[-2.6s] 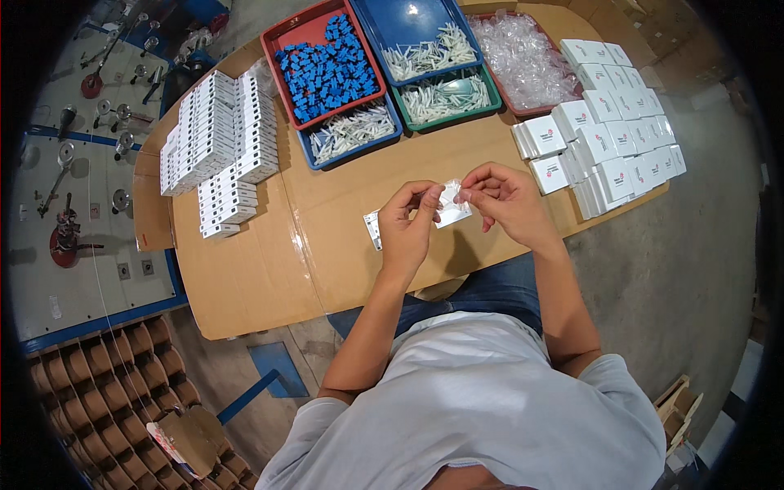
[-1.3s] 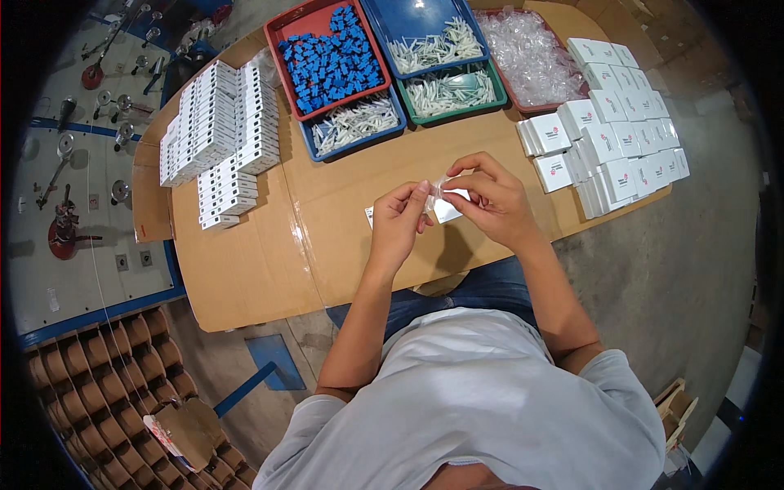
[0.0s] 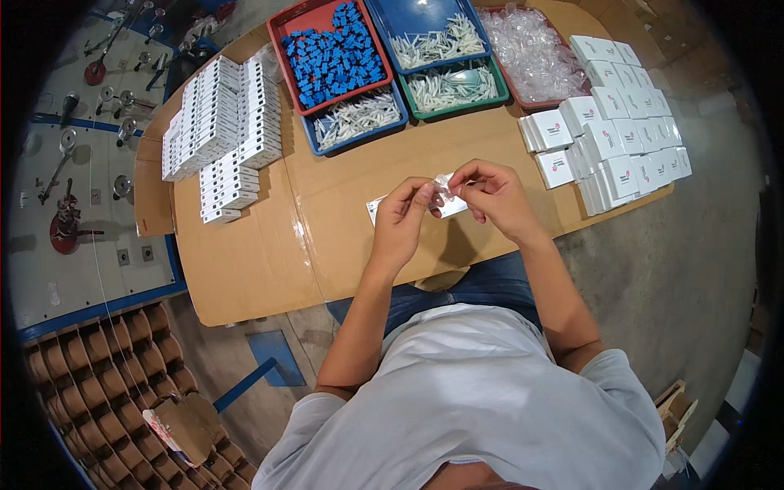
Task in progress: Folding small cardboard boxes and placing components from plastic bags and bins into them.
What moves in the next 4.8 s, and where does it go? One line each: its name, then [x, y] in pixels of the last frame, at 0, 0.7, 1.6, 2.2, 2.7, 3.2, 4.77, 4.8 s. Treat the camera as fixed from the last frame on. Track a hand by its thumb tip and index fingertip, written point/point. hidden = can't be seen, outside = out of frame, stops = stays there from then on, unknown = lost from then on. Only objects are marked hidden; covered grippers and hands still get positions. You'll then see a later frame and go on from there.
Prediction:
small clear plastic bag: [442, 189] [435, 195] [431, 192] [425, 193] [425, 202] [430, 204] [442, 215] [442, 220]
left hand: [429, 186]/[441, 191] [426, 183]/[438, 198] [418, 183]/[429, 183] [417, 188]/[411, 175] [433, 216]/[429, 188] [441, 213]/[437, 184] [452, 225]/[441, 203] [453, 228]/[443, 206]
right hand: [456, 192]/[452, 185] [449, 210]/[451, 204] [446, 205]/[434, 183] [450, 212]/[436, 193] [445, 215]/[443, 200] [451, 212]/[444, 196] [472, 146]/[471, 130] [473, 137]/[474, 120]

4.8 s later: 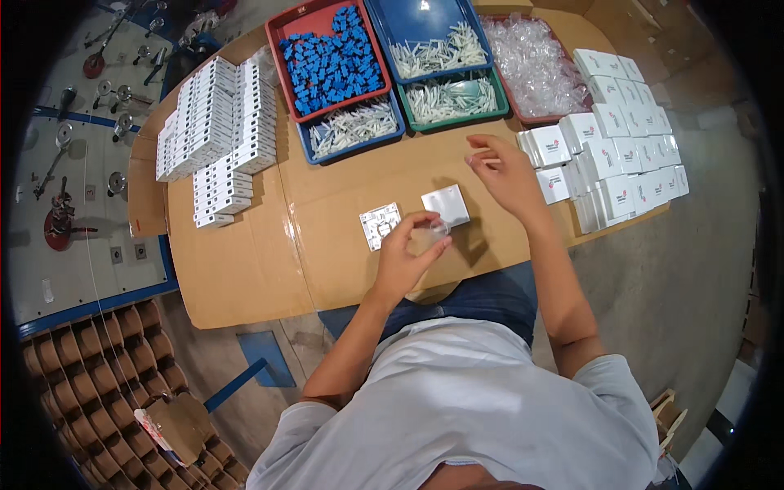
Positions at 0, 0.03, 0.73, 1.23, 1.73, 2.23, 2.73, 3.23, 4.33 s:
small clear plastic bag: [435, 230] [435, 235] [426, 240] [414, 235] [414, 233] [412, 231] [405, 217] [389, 204] [402, 215]
white plastic wall plug: hidden hidden hidden hidden hidden hidden [489, 77] [483, 113] [409, 212]
left hand: [445, 241]/[435, 218] [446, 244]/[437, 221] [441, 248]/[433, 227] [428, 243]/[419, 221] [430, 239]/[421, 219] [424, 241]/[415, 220] [417, 223]/[406, 201] [369, 190]/[401, 185] [388, 194]/[416, 198]
right hand: [468, 161]/[468, 144] [470, 151]/[472, 133] [427, 120]/[424, 93] [462, 89]/[456, 77] [472, 97]/[470, 92] [453, 96]/[454, 88] [492, 80]/[486, 77] [495, 114]/[488, 110] [416, 201]/[410, 200]

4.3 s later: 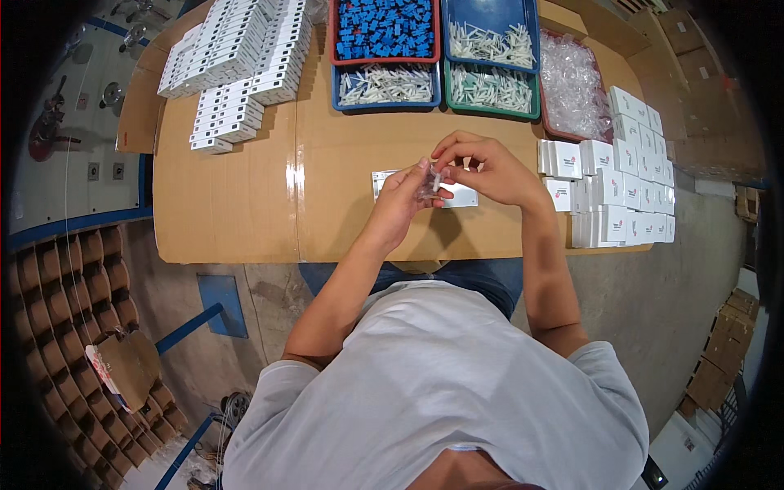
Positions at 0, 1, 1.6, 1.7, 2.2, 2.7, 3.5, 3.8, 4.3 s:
small clear plastic bag: [429, 183] [430, 176] [424, 185] [428, 183] [423, 191] [422, 193] [405, 177] [411, 168] [418, 171]
white plastic wall plug: [436, 181] [427, 187] [420, 192] [424, 188] [417, 198] [416, 200] [401, 184] [407, 179] [418, 185]
white plastic wall plug: hidden hidden hidden hidden hidden [494, 37] [507, 58] [464, 133] [465, 145]
left hand: [421, 159]/[444, 171] [419, 155]/[444, 174] [419, 164]/[442, 177] [418, 165]/[441, 177] [413, 177]/[434, 188] [414, 178]/[434, 186] [389, 160]/[418, 163] [398, 149]/[430, 153] [409, 156]/[432, 156]
right hand: [447, 173]/[441, 170] [446, 170]/[446, 161] [474, 111]/[475, 110] [487, 86]/[487, 84] [476, 52]/[471, 45] [495, 39]/[495, 36] [503, 61]/[500, 59] [472, 137]/[464, 132] [464, 142]/[457, 131]

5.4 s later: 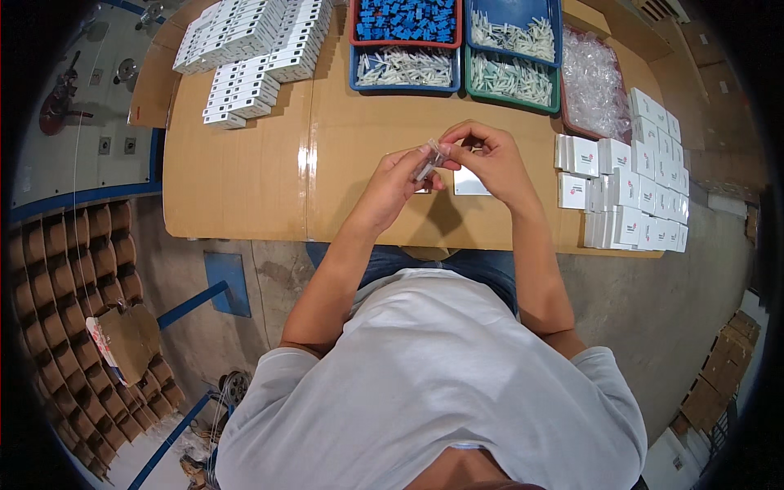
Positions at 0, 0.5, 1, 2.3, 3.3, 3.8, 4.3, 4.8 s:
small clear plastic bag: [431, 160] [432, 159] [438, 144] [434, 145] [435, 149] [440, 147] [438, 151] [427, 156]
left hand: [425, 143]/[450, 153] [423, 143]/[445, 151] [435, 157]/[436, 150] [439, 157]/[440, 148] [444, 160]/[445, 153] [445, 164]/[444, 160] [460, 175]/[440, 136] [444, 162]/[434, 134]
right hand: [443, 148]/[443, 144] [448, 150]/[446, 145] [455, 147]/[452, 137] [450, 148]/[452, 141] [450, 153]/[453, 145] [451, 152]/[457, 145] [452, 155]/[458, 149] [446, 155]/[447, 148]

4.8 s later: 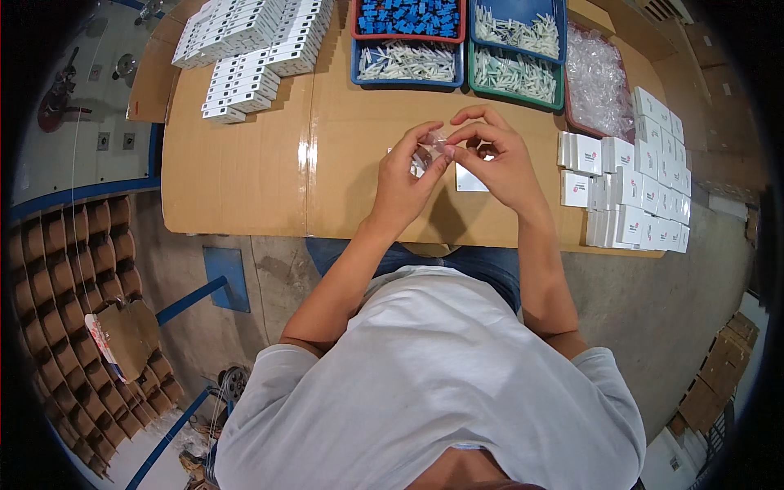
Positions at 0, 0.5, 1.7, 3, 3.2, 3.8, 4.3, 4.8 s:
small clear plastic bag: [430, 152] [440, 156] [446, 164] [430, 169] [417, 175] [411, 173] [405, 170] [397, 166]
left hand: [447, 157]/[437, 129] [455, 167]/[452, 146] [454, 175]/[453, 153] [440, 177]/[440, 154] [428, 188]/[427, 159] [425, 184]/[422, 156] [419, 178]/[417, 149] [396, 151]/[412, 142]
right hand: [449, 151]/[451, 144] [459, 153]/[463, 148] [461, 172]/[459, 162] [449, 111]/[447, 108] [448, 76]/[439, 68] [427, 74]/[420, 55] [440, 65]/[434, 57] [437, 58]/[439, 56]

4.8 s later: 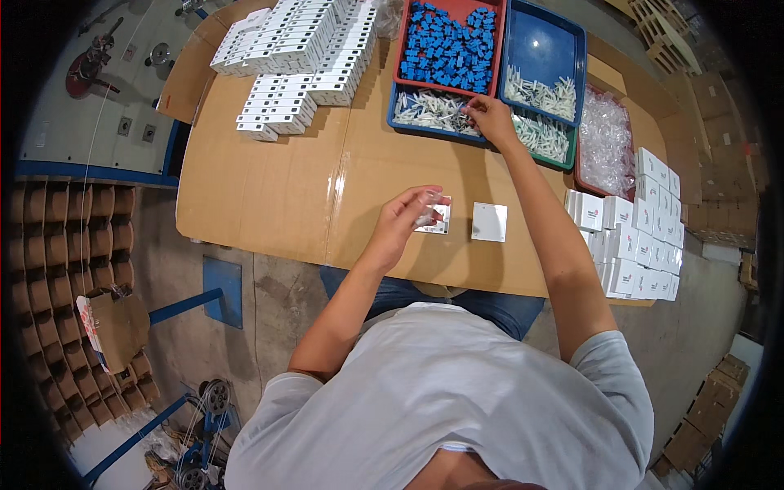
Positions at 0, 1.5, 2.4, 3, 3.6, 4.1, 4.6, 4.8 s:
small clear plastic bag: [425, 211] [443, 207] [445, 209] [448, 206] [452, 219] [450, 216] [445, 215] [443, 216]
white plastic wall plug: [466, 108] [447, 193] [440, 215] [443, 215] hidden hidden hidden hidden
left hand: [426, 197]/[440, 190] [433, 183]/[462, 192] [436, 184]/[458, 201] [436, 184]/[463, 193] [440, 200]/[465, 207] [439, 199]/[464, 205] [434, 199]/[458, 205] [431, 197]/[457, 204]
right hand: [465, 110]/[466, 109] [459, 194]/[458, 189] [457, 214]/[452, 209] [465, 193]/[463, 186] [537, 146]/[533, 140] [534, 144]/[540, 135] [538, 134]/[540, 133] [540, 128]/[542, 129]

